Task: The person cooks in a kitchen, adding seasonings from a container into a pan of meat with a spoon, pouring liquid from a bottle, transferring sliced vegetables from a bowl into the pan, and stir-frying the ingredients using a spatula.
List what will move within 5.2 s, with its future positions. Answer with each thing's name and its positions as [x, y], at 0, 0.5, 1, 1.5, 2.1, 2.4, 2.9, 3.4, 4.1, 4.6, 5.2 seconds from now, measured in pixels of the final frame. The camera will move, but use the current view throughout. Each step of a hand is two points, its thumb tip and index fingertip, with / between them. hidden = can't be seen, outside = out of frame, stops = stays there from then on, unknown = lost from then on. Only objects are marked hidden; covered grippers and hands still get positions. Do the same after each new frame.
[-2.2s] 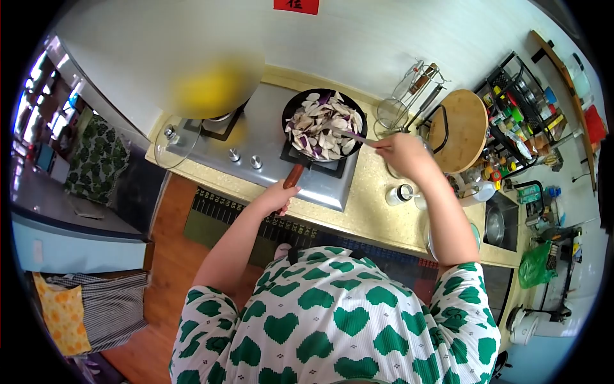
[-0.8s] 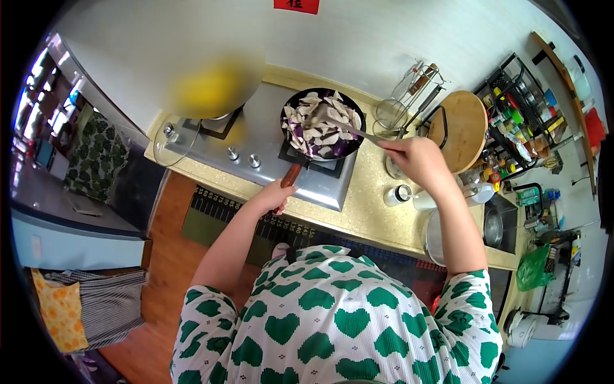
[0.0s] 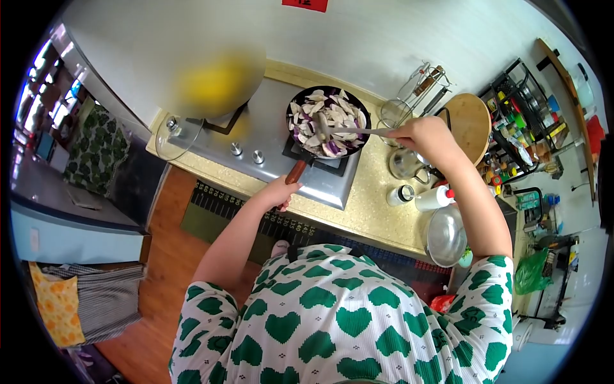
metal spatula with wooden handle: [357, 131] [333, 123] [364, 143] [348, 142] [328, 124] [328, 115] [374, 126] [361, 133] [359, 137] [342, 132] [359, 119]
right hand: [403, 142]/[394, 134] [358, 134]/[348, 131] [394, 152]/[386, 146] [365, 155]/[362, 149] [352, 133]/[351, 133] [353, 126]/[351, 125] [410, 142]/[402, 134] [388, 142]/[382, 137] [385, 152]/[382, 145] [367, 133]/[351, 131] [395, 134]/[386, 130]

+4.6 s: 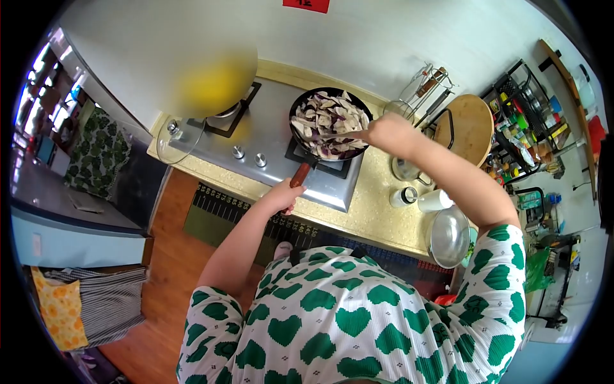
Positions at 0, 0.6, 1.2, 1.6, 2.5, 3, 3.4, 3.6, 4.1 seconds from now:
metal spatula with wooden handle: [345, 135] [363, 123] [383, 126] [370, 127] [346, 101] [339, 89] [365, 99] [387, 116] [384, 126]
right hand: [371, 137]/[355, 135] [399, 138]/[390, 133] [418, 140]/[410, 132] [395, 137]/[390, 131] [364, 108]/[359, 105] [347, 88]/[352, 77] [388, 99]/[390, 95] [414, 122]/[412, 118] [410, 137]/[405, 133]

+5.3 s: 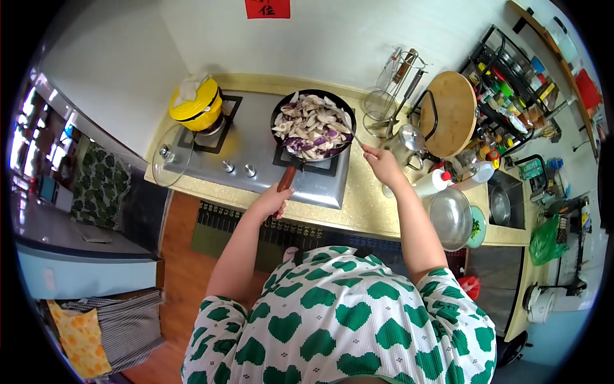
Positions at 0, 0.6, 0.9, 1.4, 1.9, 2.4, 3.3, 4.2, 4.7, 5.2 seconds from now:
metal spatula with wooden handle: [357, 139] [324, 125] [338, 126] [365, 126] [351, 139] [350, 133] [331, 146] [352, 128] [365, 114] [354, 142]
right hand: [363, 152]/[362, 145] [345, 148]/[341, 139] [348, 141]/[346, 134] [399, 142]/[393, 135] [376, 151]/[372, 146] [377, 138]/[375, 139] [353, 159]/[351, 155] [377, 139]/[372, 134] [389, 125]/[384, 119] [369, 156]/[365, 150]

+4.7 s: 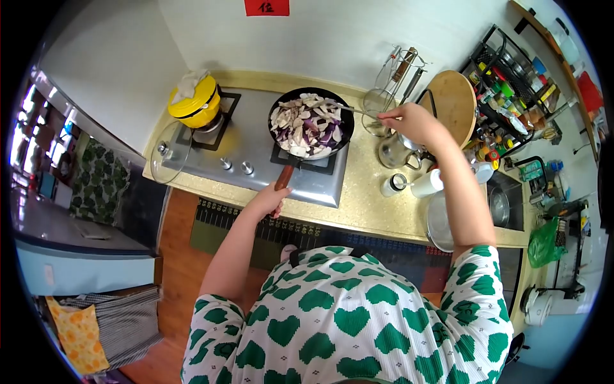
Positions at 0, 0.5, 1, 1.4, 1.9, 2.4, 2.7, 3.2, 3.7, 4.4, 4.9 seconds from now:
metal spatula with wooden handle: [363, 112] [352, 141] [355, 116] [347, 112] [363, 121] [364, 129] [352, 131] [340, 127] [346, 116] [358, 139] [350, 136]
right hand: [387, 123]/[382, 118] [367, 154]/[362, 148] [376, 131]/[374, 129] [370, 120]/[366, 120] [399, 129]/[386, 122] [402, 138]/[390, 134] [383, 140]/[377, 140] [365, 145]/[355, 136] [361, 132]/[358, 125] [390, 151]/[386, 149] [370, 153]/[367, 148]

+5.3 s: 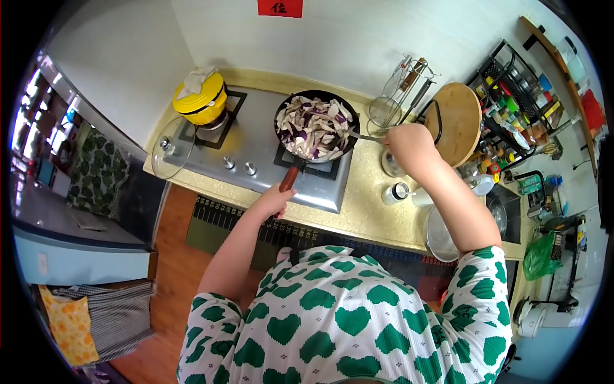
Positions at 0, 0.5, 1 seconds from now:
metal spatula with wooden handle: [365, 137] [366, 126] [359, 115]
right hand: [402, 148]/[397, 148] [400, 126]/[397, 126] [394, 122]/[390, 116]

